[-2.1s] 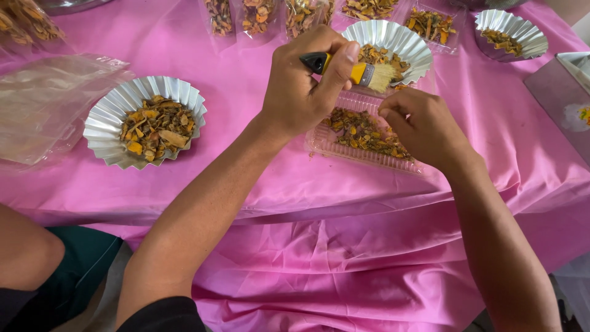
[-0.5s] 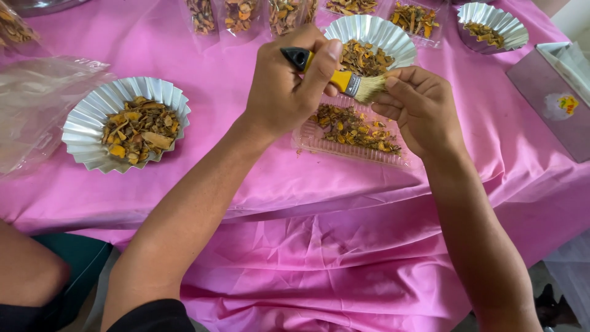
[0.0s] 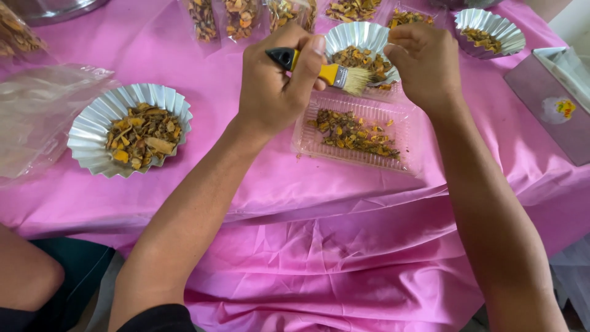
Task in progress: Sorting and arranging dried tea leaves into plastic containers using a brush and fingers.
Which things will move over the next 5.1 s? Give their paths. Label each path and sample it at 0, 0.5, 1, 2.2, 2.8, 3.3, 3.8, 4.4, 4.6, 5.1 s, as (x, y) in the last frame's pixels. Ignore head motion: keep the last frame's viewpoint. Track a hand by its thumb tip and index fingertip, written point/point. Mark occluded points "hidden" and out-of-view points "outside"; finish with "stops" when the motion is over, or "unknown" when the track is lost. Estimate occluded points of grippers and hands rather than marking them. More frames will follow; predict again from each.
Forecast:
dried tea leaf piece: hidden hidden hidden (374, 98) (380, 94) (382, 86) (386, 77) (382, 80) (388, 50) hidden
left hand: (317, 44)/(313, 66) (334, 58)/(322, 77) (334, 59)/(318, 77) (322, 46)/(315, 73) (310, 36)/(319, 58) (314, 35)/(317, 60) (324, 46)/(326, 66) (315, 38)/(322, 57) (324, 48)/(322, 67) (321, 47)/(314, 66)
right hand: (390, 44)/(392, 33) (363, 127)/(352, 118) (356, 130)/(347, 126) (373, 103)/(373, 95) (381, 92)/(377, 86) (385, 84)/(380, 81) (387, 77)/(379, 67) (386, 78)/(380, 66) (387, 54)/(385, 46) (381, 35)/(386, 43)

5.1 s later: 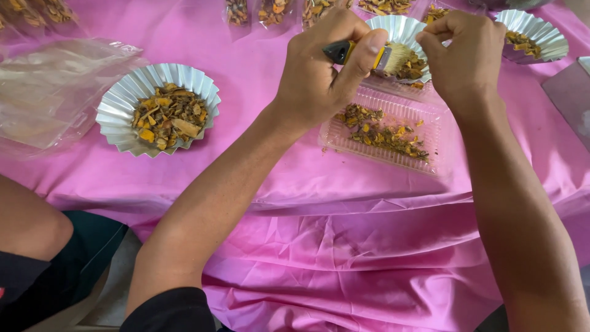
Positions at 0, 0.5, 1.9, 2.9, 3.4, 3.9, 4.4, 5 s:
yellow-handled brush: (376, 57) (383, 62) (297, 107) (301, 106) (301, 106) (299, 106) (299, 106) (333, 66)
left hand: (378, 39)/(362, 59) (383, 48)/(366, 63) (317, 141)/(319, 122) (317, 147)/(323, 125) (311, 146)/(320, 125) (307, 145)/(316, 123) (307, 146)/(316, 124) (322, 78)/(335, 64)
right hand: (420, 32)/(425, 41) (388, 115)/(375, 104) (480, 188)/(486, 175) (478, 187)/(483, 177) (486, 189)/(486, 177) (487, 190)/(485, 178) (488, 191)/(485, 179) (484, 166)/(486, 159)

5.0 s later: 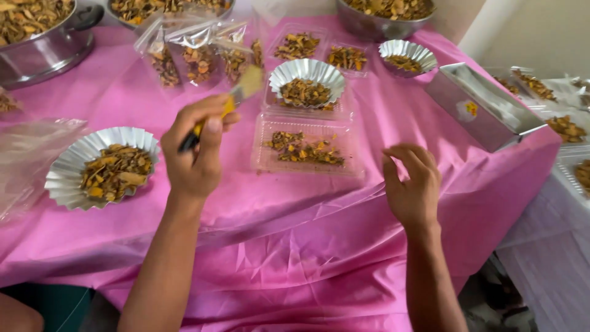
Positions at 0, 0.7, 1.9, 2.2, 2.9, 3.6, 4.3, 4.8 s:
yellow-handled brush: (226, 104) (276, 102) (278, 111) (280, 110) (261, 89) stops
left hand: (217, 114)/(229, 102) (267, 78)/(275, 94) (267, 85)/(277, 99) (268, 85)/(276, 98) (248, 76)/(257, 86) stops
right hand: (381, 156)/(380, 151) (331, 150)/(327, 154) (325, 117)/(321, 115) (321, 114)/(318, 114) (327, 66)/(320, 66) (302, 144)/(279, 133) (294, 148)/(279, 147) (279, 147)/(277, 147)

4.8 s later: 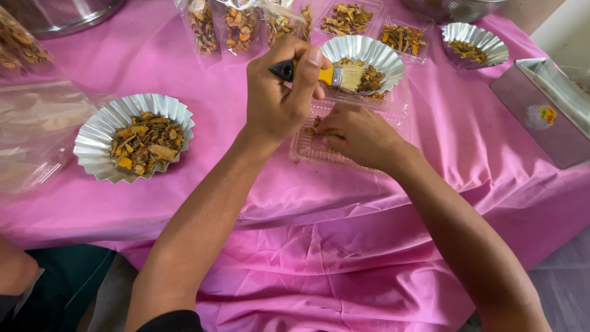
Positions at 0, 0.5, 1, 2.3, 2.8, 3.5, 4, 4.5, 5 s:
yellow-handled brush: (323, 75) (323, 77) (325, 78) (332, 90) (329, 99) (329, 90) (327, 87) (318, 80) (311, 74)
left hand: (314, 55)/(321, 71) (316, 56)/(322, 72) (318, 59)/(324, 74) (323, 69)/(330, 82) (324, 68)/(326, 89) (321, 68)/(327, 83) (321, 65)/(321, 82) (309, 57)/(314, 74) (300, 49)/(306, 68)
right hand: (322, 139)/(319, 138) (362, 145)/(327, 130) (347, 143)/(329, 140) (371, 105)/(366, 102) (375, 103)/(369, 98) (377, 104)/(373, 99) (371, 63)/(373, 53) (372, 68)/(368, 64) (353, 145)/(335, 134)

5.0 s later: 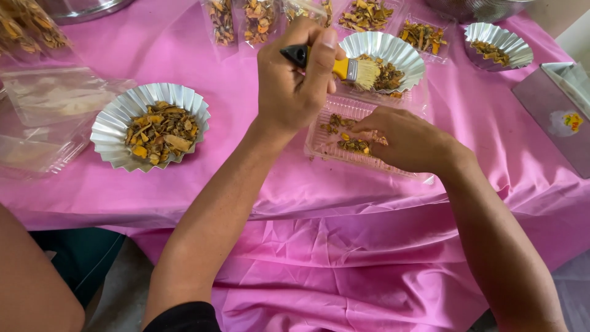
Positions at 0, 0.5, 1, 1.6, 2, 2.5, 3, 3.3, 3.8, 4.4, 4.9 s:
yellow-handled brush: (337, 66) (339, 68) (341, 71) (344, 72) (346, 74) (347, 78) (349, 79) (350, 81) (341, 87) (338, 88) (350, 97)
left hand: (330, 38)/(332, 60) (332, 40)/(333, 60) (334, 45)/(336, 65) (339, 48)/(332, 69) (342, 49)/(334, 71) (347, 52)/(332, 75) (349, 55)/(333, 77) (350, 57)/(336, 79) (346, 58)/(332, 81) (346, 58)/(328, 80) (370, 79)/(354, 94)
right hand: (370, 142)/(351, 130) (365, 145)/(330, 139) (385, 152)/(333, 140) (408, 154)/(382, 138) (391, 149)/(373, 139) (397, 149)/(336, 142) (378, 147)/(362, 149) (376, 145)/(362, 142) (386, 134)/(378, 125) (397, 58)/(400, 46) (412, 142)/(413, 148)

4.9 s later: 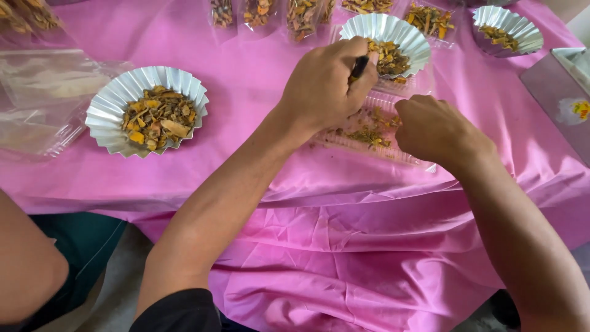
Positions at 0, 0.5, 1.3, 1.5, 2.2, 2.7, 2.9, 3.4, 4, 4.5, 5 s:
yellow-handled brush: (352, 81) (339, 79) (354, 92) (363, 90) (344, 72) (339, 66) (337, 66) (348, 79) (352, 81) (344, 72) (340, 70)
left hand: (374, 62)/(357, 78) (369, 48)/(355, 79) (383, 52)/(360, 85) (388, 57)/(366, 83) (363, 31)/(335, 62) (350, 17)/(331, 53) (352, 20)/(329, 57) (379, 54)/(358, 80) (380, 59)/(363, 81) (373, 44)/(347, 68) (369, 40)/(343, 66)
right hand: (415, 130)/(416, 135) (391, 145)/(390, 141) (380, 140)/(366, 103) (379, 128)/(367, 119) (374, 122)/(367, 125) (406, 43)/(397, 44) (397, 28)/(395, 5) (389, 140)/(388, 130) (378, 135)/(359, 117) (371, 120)/(355, 113) (385, 115)/(354, 109)

